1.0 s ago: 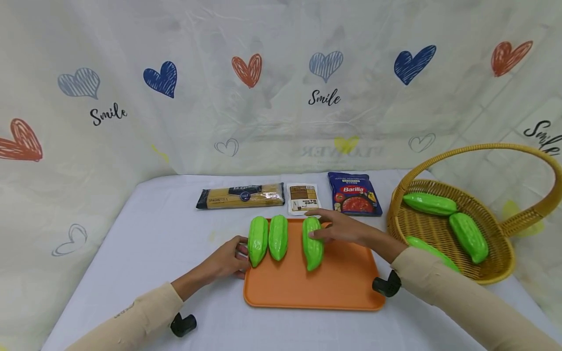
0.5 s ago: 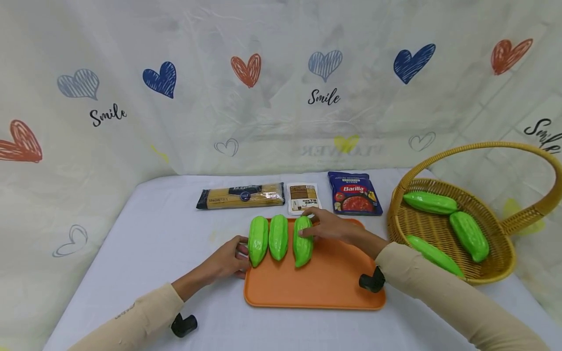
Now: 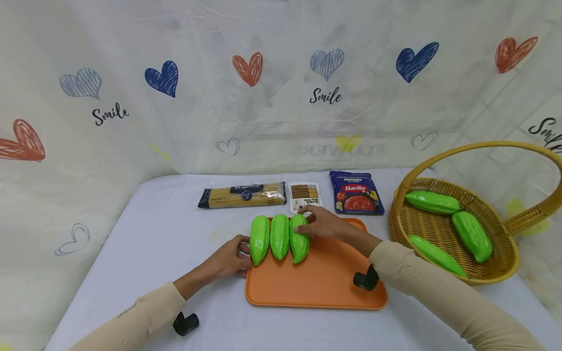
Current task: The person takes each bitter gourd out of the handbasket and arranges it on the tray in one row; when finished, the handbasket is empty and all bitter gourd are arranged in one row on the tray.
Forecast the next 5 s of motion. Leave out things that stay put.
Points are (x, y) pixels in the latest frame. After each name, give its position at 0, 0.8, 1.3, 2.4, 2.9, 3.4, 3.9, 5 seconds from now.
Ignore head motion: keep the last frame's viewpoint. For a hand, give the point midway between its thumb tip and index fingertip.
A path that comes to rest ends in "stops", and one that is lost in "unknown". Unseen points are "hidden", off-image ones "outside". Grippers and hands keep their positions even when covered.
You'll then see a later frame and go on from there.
green bitter gourd: (437, 256) (437, 256) (437, 256) (437, 256) (436, 256) (437, 256) (438, 246) (432, 227)
right hand: (303, 221) (313, 217) (341, 224) (424, 224) (425, 241) (427, 243) (428, 227) (432, 204)

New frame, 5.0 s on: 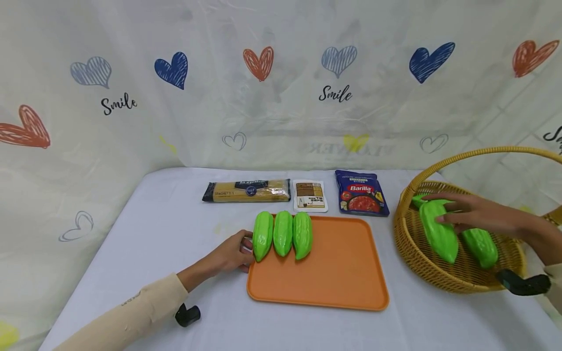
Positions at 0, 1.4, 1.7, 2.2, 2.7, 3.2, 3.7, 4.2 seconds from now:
green bitter gourd: (440, 231) (426, 241) (416, 242) (391, 246) (375, 243) (358, 243) (346, 241) (335, 239)
right hand: (439, 208) (424, 215) (415, 219) (392, 223) (376, 222) (359, 222) (347, 219) (339, 220)

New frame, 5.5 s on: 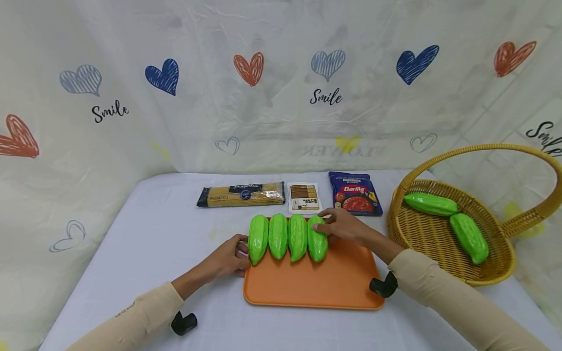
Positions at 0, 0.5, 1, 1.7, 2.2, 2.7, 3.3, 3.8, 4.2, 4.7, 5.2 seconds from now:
green bitter gourd: (470, 237) (470, 237) (470, 237) (470, 237) (470, 237) (470, 237) (470, 237) (460, 235) (453, 233) (445, 232) (432, 221)
right hand: (323, 222) (330, 219) (348, 221) (396, 228) (428, 214) (446, 203) (454, 209) unknown

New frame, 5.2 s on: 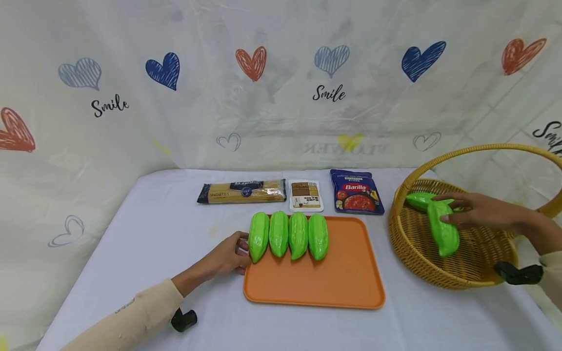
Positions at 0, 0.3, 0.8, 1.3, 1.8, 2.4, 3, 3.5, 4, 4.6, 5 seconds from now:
green bitter gourd: (443, 227) (438, 225) (431, 227) (422, 234) (406, 240) (390, 239) (374, 239) (362, 239) (352, 241) (344, 242) (341, 239)
right hand: (445, 209) (441, 205) (434, 205) (424, 212) (411, 217) (393, 219) (378, 220) (365, 222) (357, 223) (347, 223) (345, 221)

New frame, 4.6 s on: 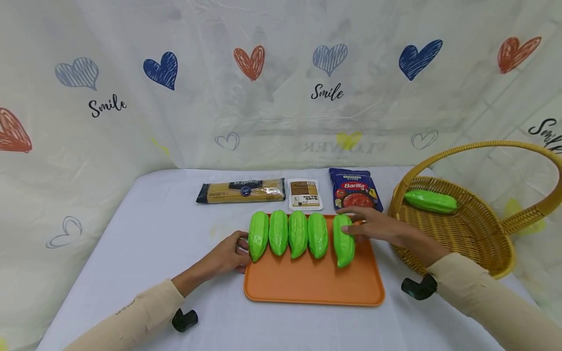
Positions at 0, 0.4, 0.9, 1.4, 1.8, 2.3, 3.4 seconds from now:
right hand: (346, 221) (344, 219) (342, 217) (342, 216) (345, 215) (364, 212) (439, 190)

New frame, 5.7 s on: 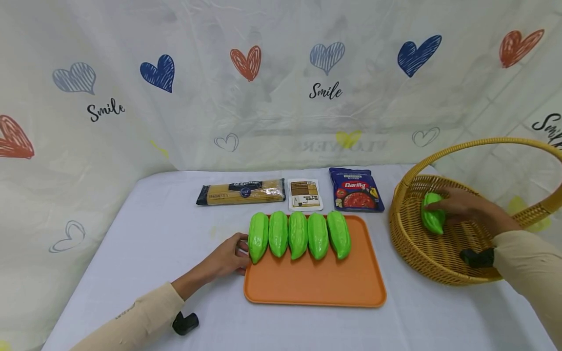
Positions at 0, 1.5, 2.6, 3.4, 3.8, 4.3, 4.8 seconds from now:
green bitter gourd: (433, 213) (429, 215) (427, 230) (406, 238) (385, 238) (368, 235) (361, 235)
right hand: (441, 199) (433, 198) (432, 209) (408, 219) (390, 220) (372, 219) (366, 220)

